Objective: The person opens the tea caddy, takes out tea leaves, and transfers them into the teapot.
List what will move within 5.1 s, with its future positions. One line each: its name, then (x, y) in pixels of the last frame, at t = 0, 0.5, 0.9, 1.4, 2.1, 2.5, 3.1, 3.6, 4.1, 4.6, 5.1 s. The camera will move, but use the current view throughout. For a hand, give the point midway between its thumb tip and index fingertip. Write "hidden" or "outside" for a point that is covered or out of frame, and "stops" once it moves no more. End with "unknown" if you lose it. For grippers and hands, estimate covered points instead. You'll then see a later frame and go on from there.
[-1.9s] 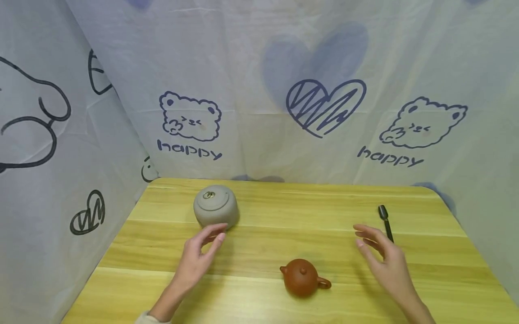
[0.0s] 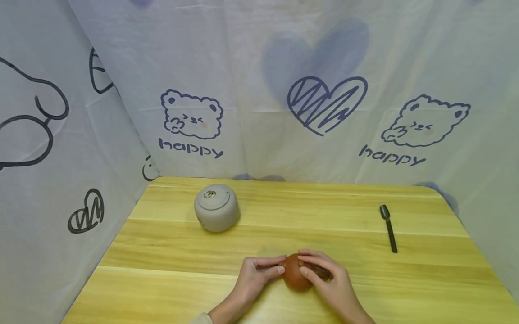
brown clay teapot: (299, 274) (294, 254) (290, 240) (288, 229) (287, 225) stops
brown teapot lid: (301, 264) (296, 244) (292, 231) (290, 221) (288, 218) (289, 217) (300, 226) (311, 238) (310, 244) stops
left hand: (283, 257) (278, 239) (276, 226) (273, 217) stops
right hand: (295, 258) (291, 239) (289, 225) (286, 215) (285, 211) (287, 209) (300, 219) (308, 231) (305, 237) stops

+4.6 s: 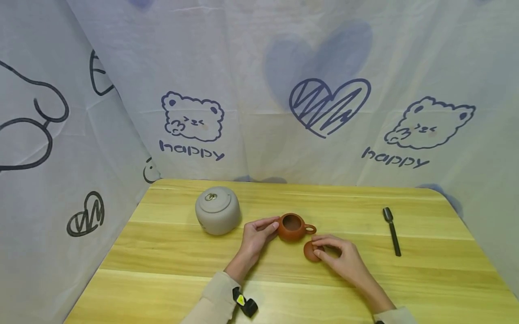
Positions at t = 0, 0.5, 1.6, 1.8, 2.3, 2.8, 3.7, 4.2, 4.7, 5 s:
left hand: (276, 217) (275, 216) (232, 189) (222, 188) (212, 189) (211, 192) (210, 190) (210, 187) (205, 185) (200, 187)
right hand: (308, 243) (309, 241) (286, 213) (278, 209) (256, 203) (241, 204) (229, 203) stops

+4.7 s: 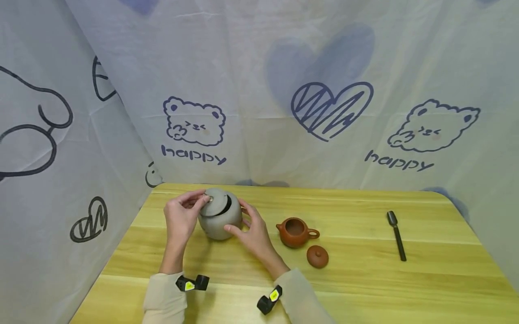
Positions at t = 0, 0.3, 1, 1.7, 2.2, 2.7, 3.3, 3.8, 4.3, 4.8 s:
grey tea caddy lid: (213, 202) (208, 205) (185, 205) (181, 220) (183, 226) (182, 225) (182, 226) (170, 225) stops
left hand: (208, 192) (202, 194) (182, 197) (179, 210) (180, 215) (178, 218) (180, 216) (190, 206) (206, 204) (210, 205)
right hand: (232, 209) (231, 209) (231, 209) (232, 209) (231, 209) (232, 209) (233, 209) (238, 206) (250, 203) (276, 205)

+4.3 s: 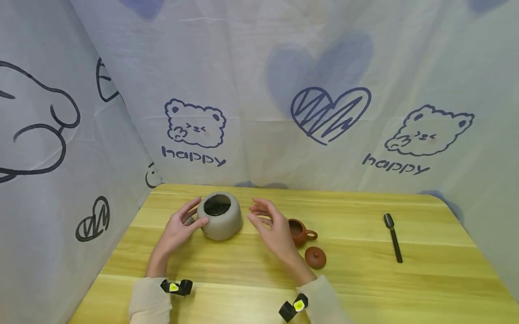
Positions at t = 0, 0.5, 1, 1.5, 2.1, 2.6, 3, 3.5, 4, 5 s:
dark tea scoop: (394, 238) (394, 238) (394, 238) (394, 238) (394, 238) (386, 237) (385, 235) (382, 225) (373, 221) (345, 217)
right hand: (249, 204) (275, 207) (312, 209) (349, 209) (379, 215) (385, 226) (384, 232) (383, 230) (378, 219) (357, 212)

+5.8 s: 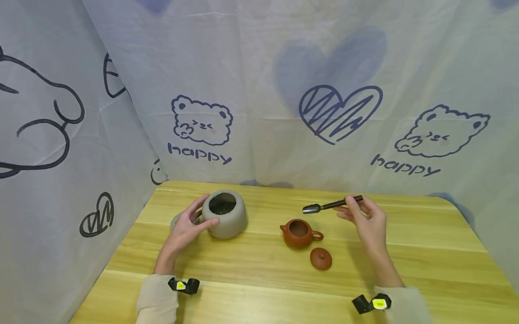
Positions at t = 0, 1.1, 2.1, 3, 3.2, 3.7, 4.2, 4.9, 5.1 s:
dark tea scoop: (332, 204) (277, 189) (235, 194) (234, 197) (235, 198) (235, 199) (237, 199) (240, 195) (242, 194)
right hand: (340, 198) (286, 179) (238, 185) (232, 193) (233, 193) (236, 192) (241, 191) (249, 186) (252, 185)

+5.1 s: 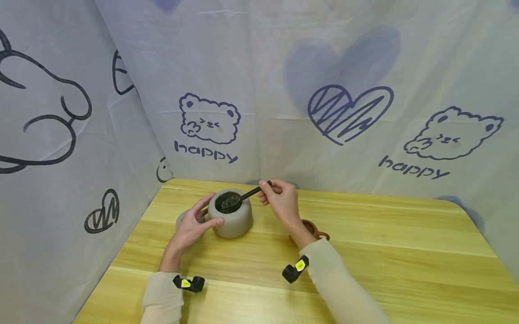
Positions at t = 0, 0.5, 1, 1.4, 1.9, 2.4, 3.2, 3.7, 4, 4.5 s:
dark tea scoop: (249, 193) (259, 195) (276, 194) (289, 200) (310, 207) (322, 213) (324, 219) (321, 218) (323, 217) (312, 210)
scoopful of dark tea leaves: (232, 204) (240, 203) (256, 202) (269, 208) (288, 213) (301, 219) (305, 227) (305, 232) stops
right hand: (259, 184) (271, 185) (287, 184) (301, 189) (322, 196) (332, 204) (332, 208) (324, 212) (328, 210) (323, 201)

